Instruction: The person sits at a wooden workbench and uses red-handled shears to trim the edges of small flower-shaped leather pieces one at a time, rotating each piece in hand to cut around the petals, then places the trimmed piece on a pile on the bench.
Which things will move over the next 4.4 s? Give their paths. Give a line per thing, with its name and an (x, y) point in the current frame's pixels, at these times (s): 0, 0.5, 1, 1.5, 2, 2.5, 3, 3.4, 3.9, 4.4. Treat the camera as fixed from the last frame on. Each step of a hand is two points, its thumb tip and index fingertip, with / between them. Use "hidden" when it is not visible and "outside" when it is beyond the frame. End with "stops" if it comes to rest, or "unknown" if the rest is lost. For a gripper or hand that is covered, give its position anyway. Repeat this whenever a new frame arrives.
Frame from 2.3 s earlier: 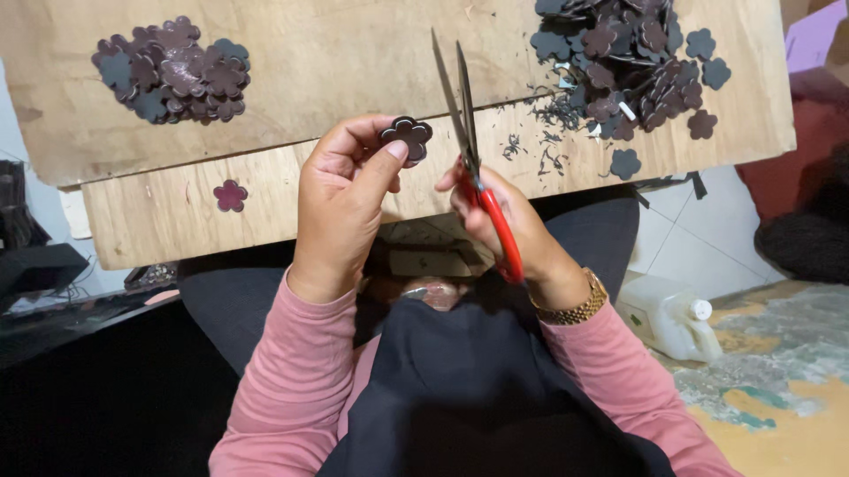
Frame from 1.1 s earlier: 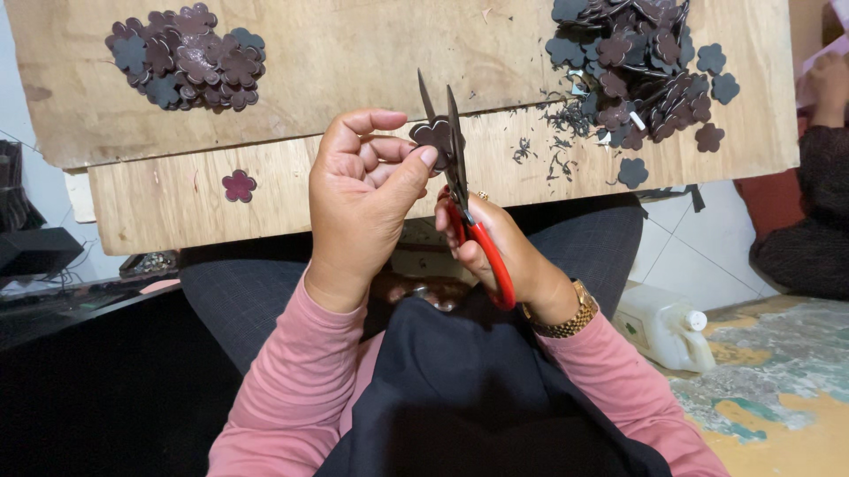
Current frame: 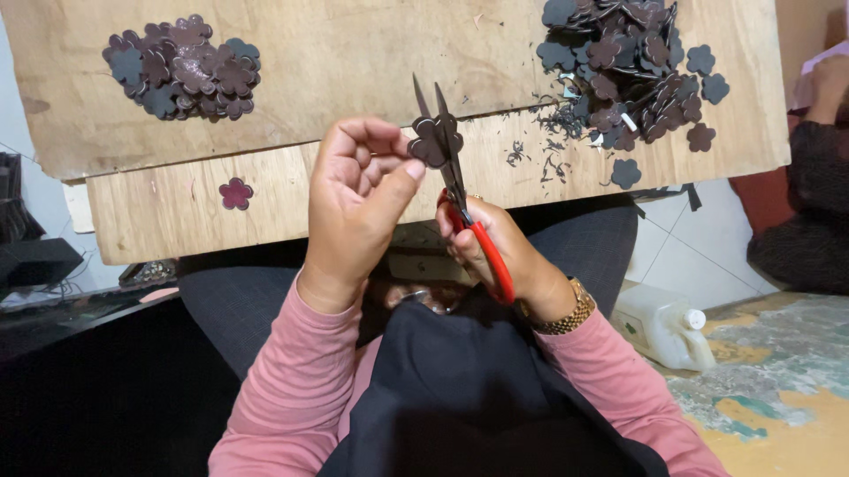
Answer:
red-handled shears: (458, 199) (456, 200) (459, 200) (460, 198) (451, 212) (452, 217) (452, 213) (449, 212) (450, 209) (516, 169)
dark brown leather flower: (435, 139) (436, 143) (442, 146) (444, 140) (429, 156) (430, 167) (432, 164) (430, 161) (433, 164) (442, 150)
left hand: (415, 166)/(393, 130) (427, 162)/(430, 164) (434, 165)/(438, 169) (430, 162)/(436, 164) (413, 172)/(414, 175) (415, 180)/(414, 184) (417, 177)/(415, 184) (416, 175)/(416, 180) (421, 180)/(424, 180) (431, 172)/(432, 162)
right hand: (465, 238)/(446, 236) (474, 243)/(438, 239) (474, 243)/(436, 235) (476, 242)/(437, 232) (470, 254)/(434, 246) (472, 259)/(433, 250) (479, 254)/(444, 256) (472, 253)/(435, 252) (466, 253)/(438, 249) (466, 203)/(467, 188)

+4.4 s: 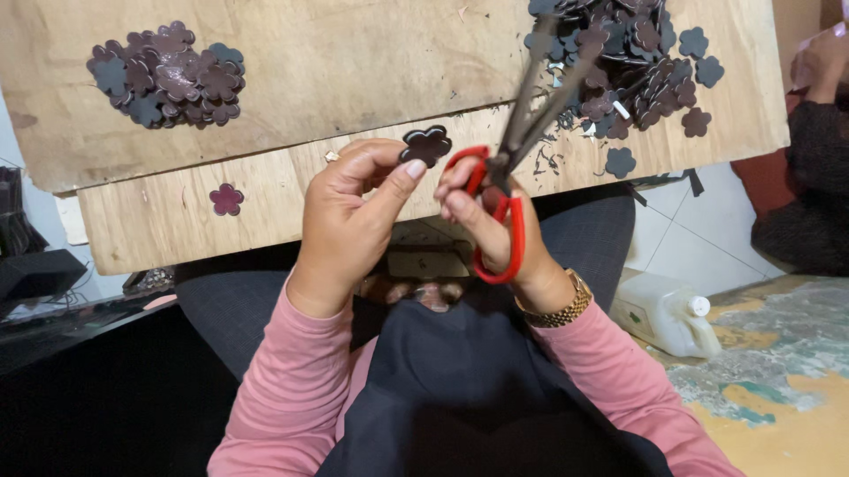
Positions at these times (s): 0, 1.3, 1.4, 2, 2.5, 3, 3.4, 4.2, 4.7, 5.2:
red-handled shears: (503, 162) (548, 160) (551, 160) (474, 173) (443, 208) (445, 209) (447, 208) (447, 196) (524, 153) (533, 152)
dark brown leather flower: (426, 146) (440, 156) (441, 157) (396, 139) (413, 153) (434, 165) (435, 161) (413, 138) (450, 171) (424, 159)
left hand: (416, 169)/(417, 158) (435, 166)/(443, 162) (436, 166)/(445, 161) (388, 146)/(398, 132) (401, 167)/(400, 155) (417, 178)/(411, 167) (417, 174)/(411, 167) (397, 158)/(386, 149) (436, 188)/(428, 176) (419, 167)/(423, 161)
right hand: (453, 198)/(454, 183) (462, 175)/(489, 165) (466, 177)/(495, 166) (435, 224)/(445, 204) (430, 262)/(415, 220) (433, 263)/(416, 222) (443, 255)/(418, 223) (442, 246)/(423, 221) (454, 184)/(475, 164) (466, 179)/(482, 169)

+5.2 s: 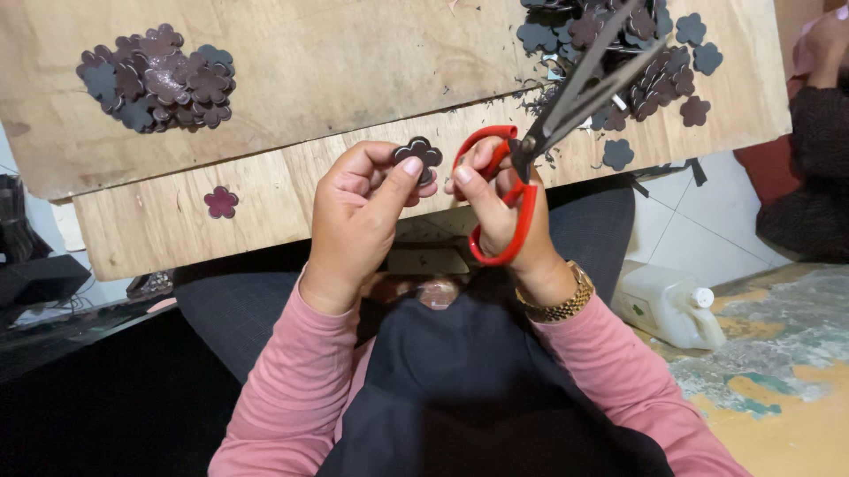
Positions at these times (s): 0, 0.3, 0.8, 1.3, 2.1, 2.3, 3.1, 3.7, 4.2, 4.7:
red-handled shears: (527, 146) (473, 166) (430, 202) (427, 215) (430, 216) (427, 213) (435, 203) (442, 197) (435, 211) (434, 221)
dark brown leather flower: (417, 156) (389, 157) (374, 148) (392, 161) (400, 164) (398, 164) (411, 148) (424, 143) (393, 143) (403, 167)
left hand: (411, 164)/(415, 158) (387, 164)/(388, 148) (373, 164)/(364, 120) (391, 176)/(361, 121) (397, 177)/(359, 125) (394, 179)/(357, 127) (403, 169)/(410, 163) (418, 168)/(423, 168) (383, 162)/(387, 164) (391, 183)/(392, 187)
right hand: (460, 175)/(476, 164) (437, 202)/(450, 176) (408, 252)/(404, 219) (410, 262)/(400, 217) (413, 259)/(406, 223) (422, 250)/(421, 240) (436, 236)/(423, 242) (442, 225)/(424, 231) (448, 245)/(419, 244) (449, 258)/(420, 252)

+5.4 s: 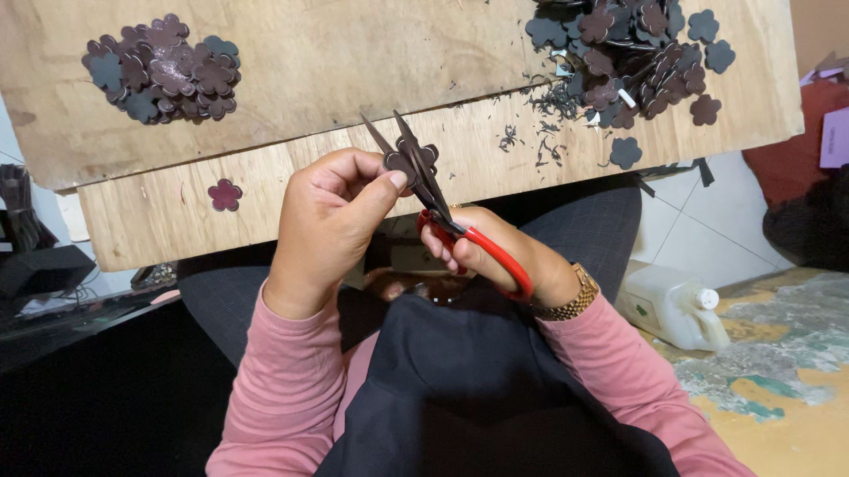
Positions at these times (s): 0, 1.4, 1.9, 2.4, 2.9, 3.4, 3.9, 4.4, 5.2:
red-handled shears: (439, 213) (548, 144) (447, 194) (429, 204) stops
dark brown leather flower: (411, 162) (443, 160) (390, 145) (394, 144) (408, 144) (404, 144) (409, 149) stops
left hand: (397, 178)/(399, 180) (436, 182)/(438, 175) (382, 154)/(387, 135) (387, 166)/(380, 154) (402, 164)/(389, 149) (391, 167)/(386, 160) (384, 166)/(385, 154) (402, 168)/(389, 153) (401, 168)/(386, 154)
right hand: (461, 249)/(443, 258) (462, 170)/(479, 152) (413, 248)/(416, 217) (403, 260)/(401, 222) (415, 244)/(416, 228) (441, 246)/(404, 236) (438, 245)/(404, 233) (434, 253)/(407, 235) (432, 245)/(419, 233)

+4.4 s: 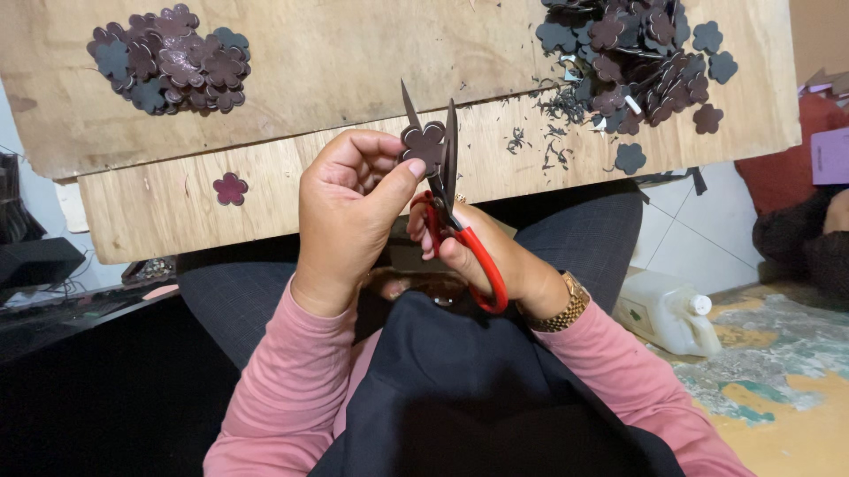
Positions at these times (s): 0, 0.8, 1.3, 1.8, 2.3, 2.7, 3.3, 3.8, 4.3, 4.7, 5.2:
red-handled shears: (444, 207) (443, 204) (439, 201) (444, 196) (448, 194) (443, 208) (436, 216) (439, 211) (443, 208) (442, 206) (527, 156)
dark brown leather flower: (424, 146) (423, 151) (419, 151) (427, 138) (433, 142) (403, 133) (417, 168) (423, 166) (431, 164) (426, 163) (443, 152)
left hand: (415, 166)/(403, 150) (413, 166)/(399, 152) (411, 167)/(397, 152) (419, 166)/(418, 164) (426, 165)/(427, 169) (392, 157)/(397, 158) (399, 187)/(396, 191) (405, 184)/(402, 191) (415, 180)/(417, 182) (414, 181)/(418, 178) (427, 178)/(431, 170)
right hand: (447, 251)/(415, 233) (444, 244)/(427, 232) (444, 244)/(437, 244) (445, 235)/(431, 236) (449, 234)/(431, 232) (456, 249)/(423, 239) (452, 265)/(430, 252) (464, 254)/(438, 259) (458, 260)/(419, 229) (454, 261)/(435, 242) (456, 190)/(467, 168)

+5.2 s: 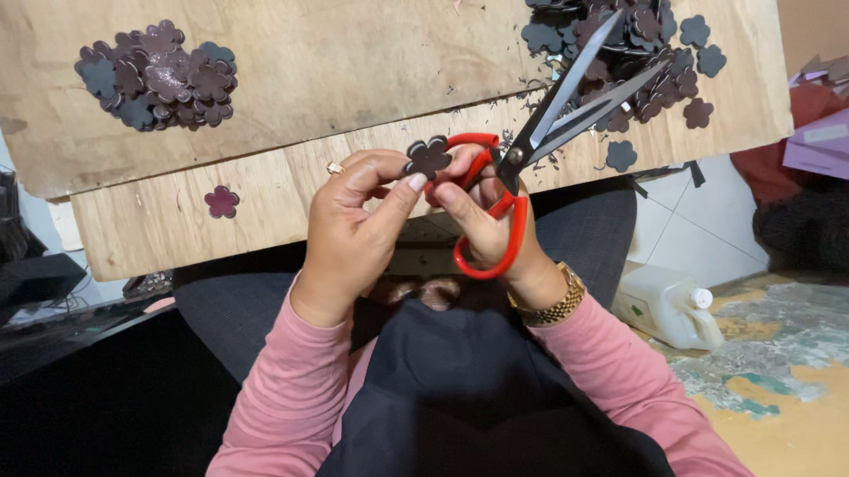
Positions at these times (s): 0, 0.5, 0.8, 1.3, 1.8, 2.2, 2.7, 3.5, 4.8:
red-handled shears: (513, 158) (508, 156) (483, 172) (512, 161) (543, 170) (541, 173) (560, 159) (493, 172) (431, 211)
dark brown leather flower: (428, 158) (403, 157) (399, 156) (430, 176) (447, 167) (444, 165) (445, 178) (402, 178) (400, 172)
left hand: (414, 184)/(418, 176) (399, 168)/(395, 162) (395, 168)/(391, 165) (421, 193)/(417, 181) (438, 209)/(426, 153) (430, 193)/(420, 155) (436, 209)/(418, 154) (414, 184)/(397, 169) (403, 178)/(394, 170)
right hand: (444, 195)/(455, 173) (442, 190)/(449, 179) (435, 206)/(442, 195) (447, 198)/(456, 181) (461, 188)/(480, 173) (463, 191)/(478, 178) (475, 179)/(493, 162) (443, 209)/(451, 191) (404, 259)/(404, 221)

